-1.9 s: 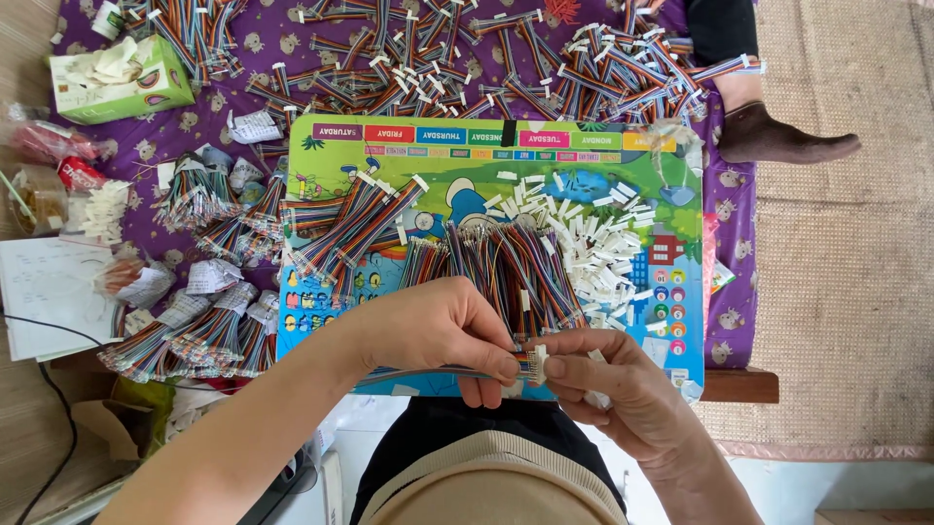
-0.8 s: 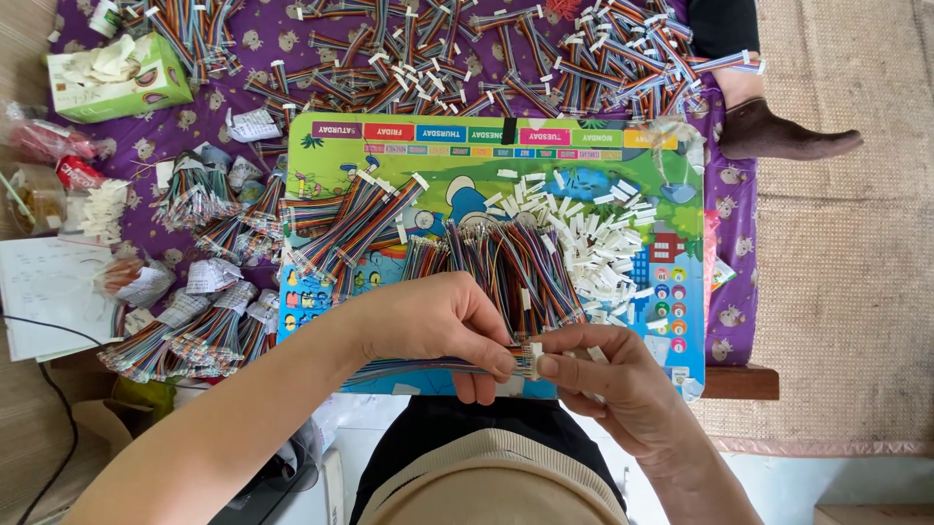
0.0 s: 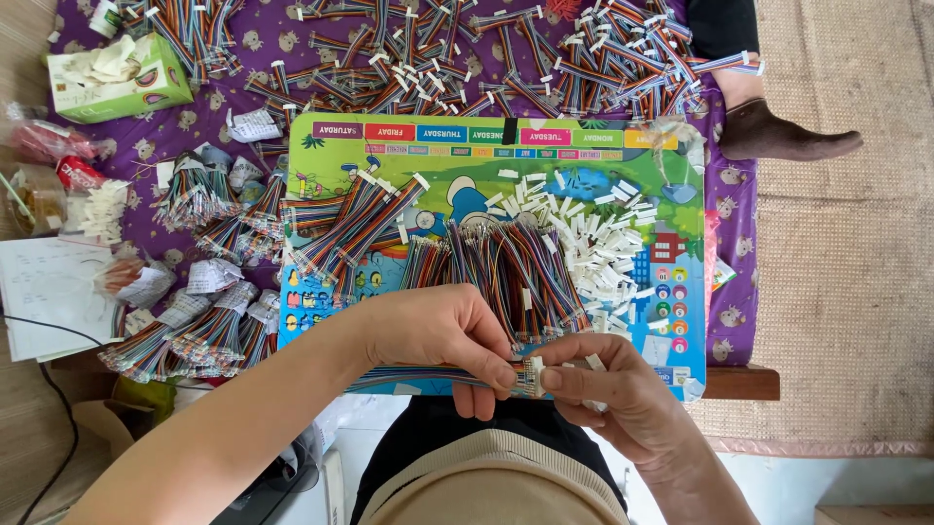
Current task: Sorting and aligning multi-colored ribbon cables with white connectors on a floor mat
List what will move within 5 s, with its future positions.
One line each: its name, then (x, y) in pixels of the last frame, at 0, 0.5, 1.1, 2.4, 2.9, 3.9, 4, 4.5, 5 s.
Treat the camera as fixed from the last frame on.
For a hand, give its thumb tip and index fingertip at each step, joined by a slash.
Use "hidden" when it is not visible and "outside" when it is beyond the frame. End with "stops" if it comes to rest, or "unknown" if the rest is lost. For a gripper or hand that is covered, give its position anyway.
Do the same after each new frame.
rainbow ribbon cable: (435, 373) (433, 370) (433, 373) (448, 366) (463, 371) (445, 385) (446, 386) (443, 391) (445, 397)
white plastic connector: (536, 375) (535, 372) (532, 374) (547, 376) (557, 366) (549, 363) (551, 367) (548, 380) (552, 390)
handful of white connectors: (594, 385) (593, 386) (588, 389) (592, 385) (589, 377) (604, 397) (607, 399) (603, 396) (605, 406)
left hand: (514, 384)/(503, 400) (516, 380)/(504, 394) (513, 388)/(501, 398) (527, 356)/(525, 372) (534, 350)/(530, 376) (531, 383)/(523, 400) (532, 383)/(524, 402) (531, 397)/(515, 413) (532, 406)/(518, 420)
right hand: (545, 381)/(537, 365) (543, 381)/(540, 365) (539, 377)/(535, 362) (546, 361)/(543, 359) (554, 345)/(545, 338) (560, 372)/(542, 348) (562, 379)/(545, 351) (559, 387)/(547, 361) (561, 399)/(553, 375)

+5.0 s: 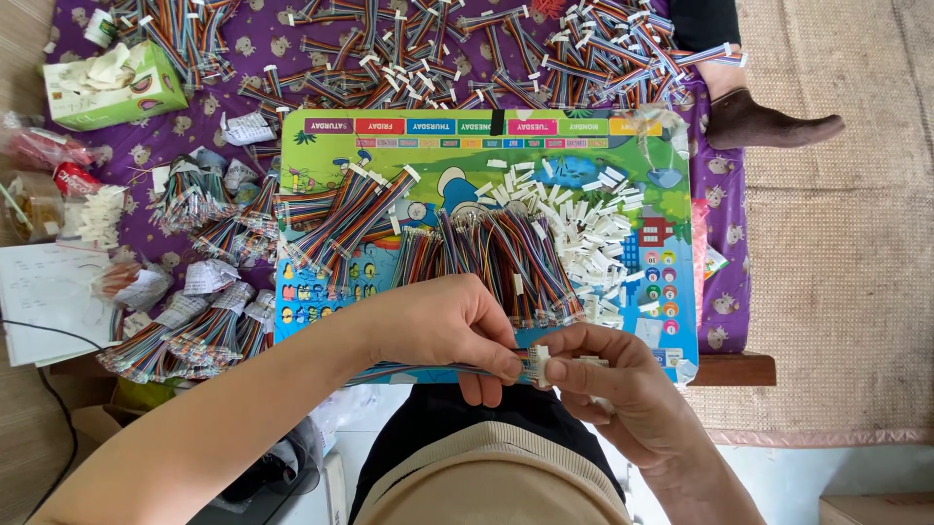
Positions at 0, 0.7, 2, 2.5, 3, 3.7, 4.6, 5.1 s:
rainbow ribbon cable: (435, 369) (434, 375) (432, 382) (431, 392) (446, 306) hidden hidden hidden
rainbow ribbon cable: hidden hidden hidden hidden hidden hidden (463, 319) (466, 378)
handful of white connectors: (594, 378) (593, 391) (581, 385) (578, 369) (600, 345) (591, 330) (558, 381) (550, 375)
left hand: (520, 374)/(507, 389) (520, 383)/(504, 398) (519, 373)/(499, 392) (515, 378)/(502, 399) (460, 244)/(473, 248) (511, 294)/(517, 296) (497, 261)/(515, 267) (518, 355)/(502, 370)
right hand: (550, 373)/(543, 351) (549, 385)/(546, 368) (539, 379)/(529, 363) (528, 371)/(523, 359) (582, 318)/(567, 293) (567, 302)/(560, 305) (536, 342)/(519, 334) (530, 327)/(511, 324)

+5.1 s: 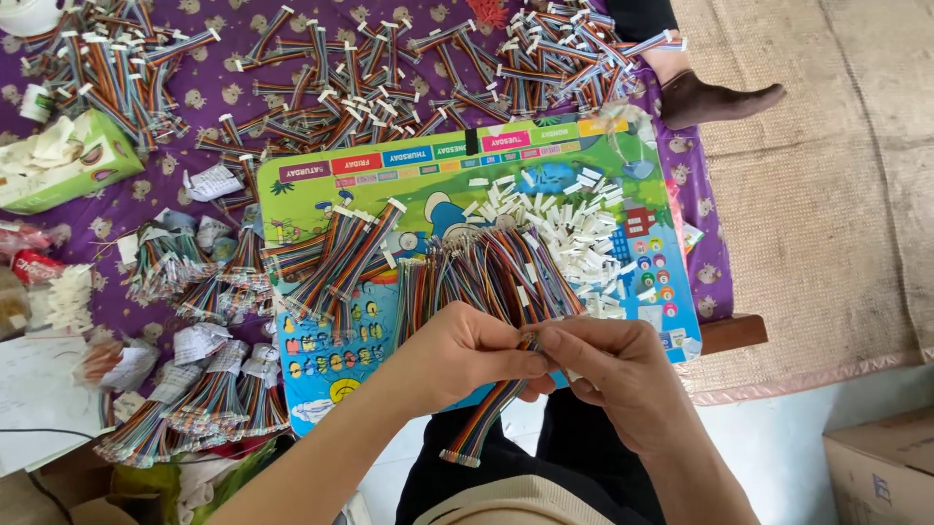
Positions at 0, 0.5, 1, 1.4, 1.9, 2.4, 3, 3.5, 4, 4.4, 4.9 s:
rainbow ribbon cable: (496, 398) (496, 418) (516, 427) (520, 431) (495, 416) (491, 437) (469, 448) (460, 438) (455, 428) stops
white plastic connector: hidden hidden hidden hidden hidden (534, 380) (547, 396) (542, 392) (537, 394) (538, 405) (533, 399)
handful of white connectors: (575, 379) (565, 386) (577, 381) (574, 396) (581, 380) (587, 406) (606, 405) (595, 389) (590, 392) (589, 398) (583, 393)
left hand: (544, 368)/(531, 385) (535, 382)/(541, 389) (551, 390)/(553, 402) (556, 384)/(561, 394) (545, 379)/(551, 390) (551, 413)/(557, 426) (542, 425)/(535, 443) (535, 416)/(527, 436) (529, 418)/(520, 433) (534, 423)/(523, 436) (528, 415)/(513, 440)
right hand: (547, 337)/(526, 336) (530, 350)/(510, 353) (539, 342)/(524, 357) (540, 365)/(533, 372) (550, 330)/(542, 340) (547, 383)/(523, 365) (556, 398)/(538, 382) (550, 395)/(536, 382) (543, 396)/(532, 388) (544, 408)/(535, 400) (528, 401)/(530, 397)

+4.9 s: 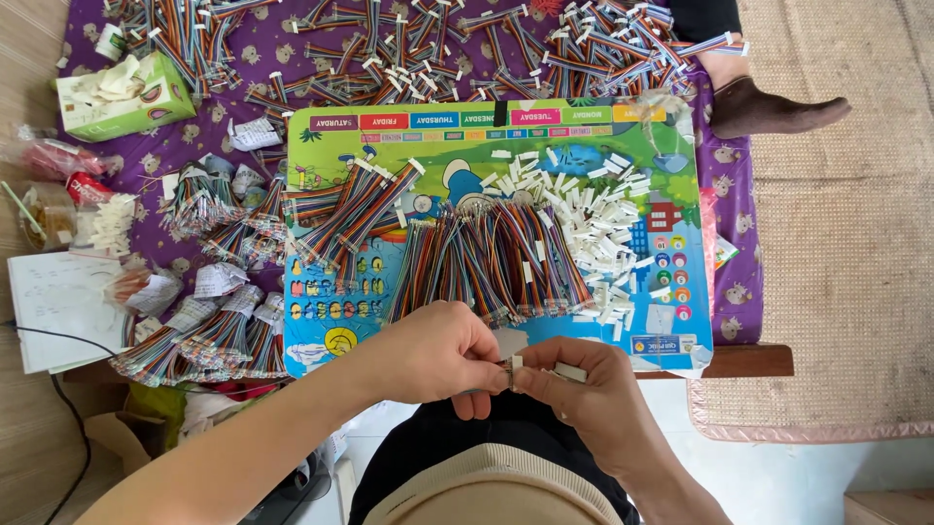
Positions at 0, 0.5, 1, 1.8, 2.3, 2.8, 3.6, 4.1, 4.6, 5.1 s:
rainbow ribbon cable: (430, 382) (428, 388) (443, 377) (442, 373) (432, 368) (361, 221) hidden hidden hidden hidden
rainbow ribbon cable: hidden hidden hidden hidden hidden (570, 260) (535, 266) (519, 279) (498, 357) (494, 391)
handful of white connectors: (571, 375) (567, 377) (577, 381) (573, 381) (555, 377) (571, 381) (598, 389) hidden hidden hidden
left hand: (507, 382)/(487, 403) (503, 383)/(480, 411) (504, 346)/(493, 380) (509, 375)/(491, 396) (503, 365)/(489, 380) (455, 254)/(452, 222) (554, 312)/(561, 316) (558, 319)/(567, 326) (540, 298)/(545, 310) (545, 348)/(546, 348)
right hand: (513, 374)/(516, 371) (509, 379)/(511, 378) (528, 367)/(523, 364) (526, 366)/(530, 365) (514, 357)/(506, 350) (581, 293)/(594, 289) (574, 335)/(587, 380) (542, 354)/(524, 370) (575, 332)/(547, 343) (545, 307)/(537, 321)

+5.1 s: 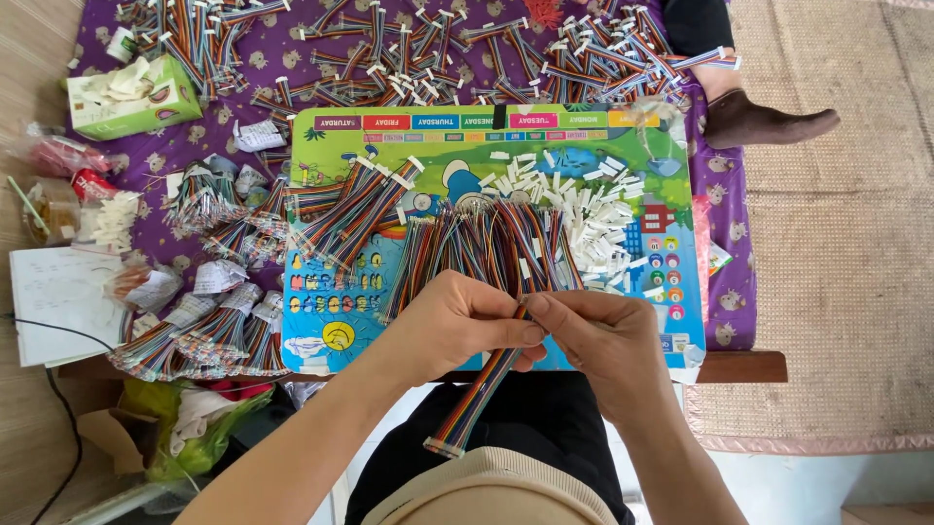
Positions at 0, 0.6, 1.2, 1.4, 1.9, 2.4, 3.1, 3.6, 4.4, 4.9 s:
rainbow ribbon cable: (489, 379) (461, 357) (464, 381) (465, 379) (470, 371) (466, 392) (463, 397) (460, 384) (446, 380) (453, 373)
white plastic connector: hidden hidden hidden hidden (538, 333) (555, 367) (560, 384) (558, 375) (544, 369) (544, 372)
handful of white connectors: hidden (556, 342) (553, 376) (549, 377) (563, 386) (598, 403) (606, 413) (604, 406) (597, 370) (588, 380)
left hand: (539, 337)/(540, 338) (517, 316)/(519, 335) (523, 342)/(532, 352) (524, 339)/(536, 345) (527, 333)/(538, 339) (533, 381)/(529, 398) (536, 398)/(528, 414) (535, 387)/(525, 405) (523, 381)/(513, 394) (522, 376)/(509, 397)
right hand: (540, 297)/(532, 312) (562, 316)/(530, 292) (532, 338)/(530, 328) (542, 330)/(528, 346) (532, 342)/(520, 345) (557, 371)/(546, 356) (564, 383)/(550, 369) (563, 377)/(552, 362) (547, 373)/(540, 361) (537, 374)/(538, 367)

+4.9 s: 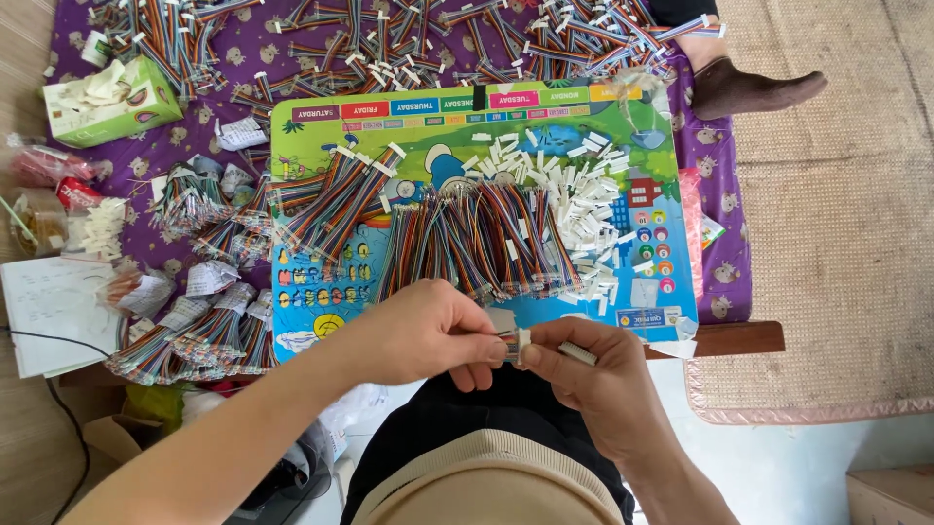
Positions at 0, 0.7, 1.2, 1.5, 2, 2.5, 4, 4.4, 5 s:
rainbow ribbon cable: (435, 353) (441, 358) (458, 345) (448, 344) (350, 209) (345, 202) hidden hidden hidden
rainbow ribbon cable: hidden hidden hidden hidden (559, 244) (545, 245) (483, 325) (482, 379) (469, 369)
white plastic connector: (524, 346) (518, 329) (536, 325) (525, 331) (386, 152) (381, 142) hidden hidden hidden
handful of white connectors: (576, 354) (563, 347) (581, 365) (573, 341) (578, 346) (582, 351) hidden hidden (556, 347)
left hand: (507, 353)/(496, 375) (506, 337)/(477, 354) (510, 322)/(517, 331) (512, 326)/(512, 334) (366, 169)/(361, 154) (537, 283)/(545, 284) (524, 267)/(528, 283) (533, 332)/(535, 347) (527, 312)/(534, 327)
right hand: (525, 352)/(526, 344) (516, 335)/(510, 329) (539, 332)/(531, 324) (523, 342)/(523, 338) (566, 275)/(570, 273) (546, 309)/(539, 314) (546, 323)/(516, 317) (534, 296)/(530, 319) (540, 287)/(535, 313)

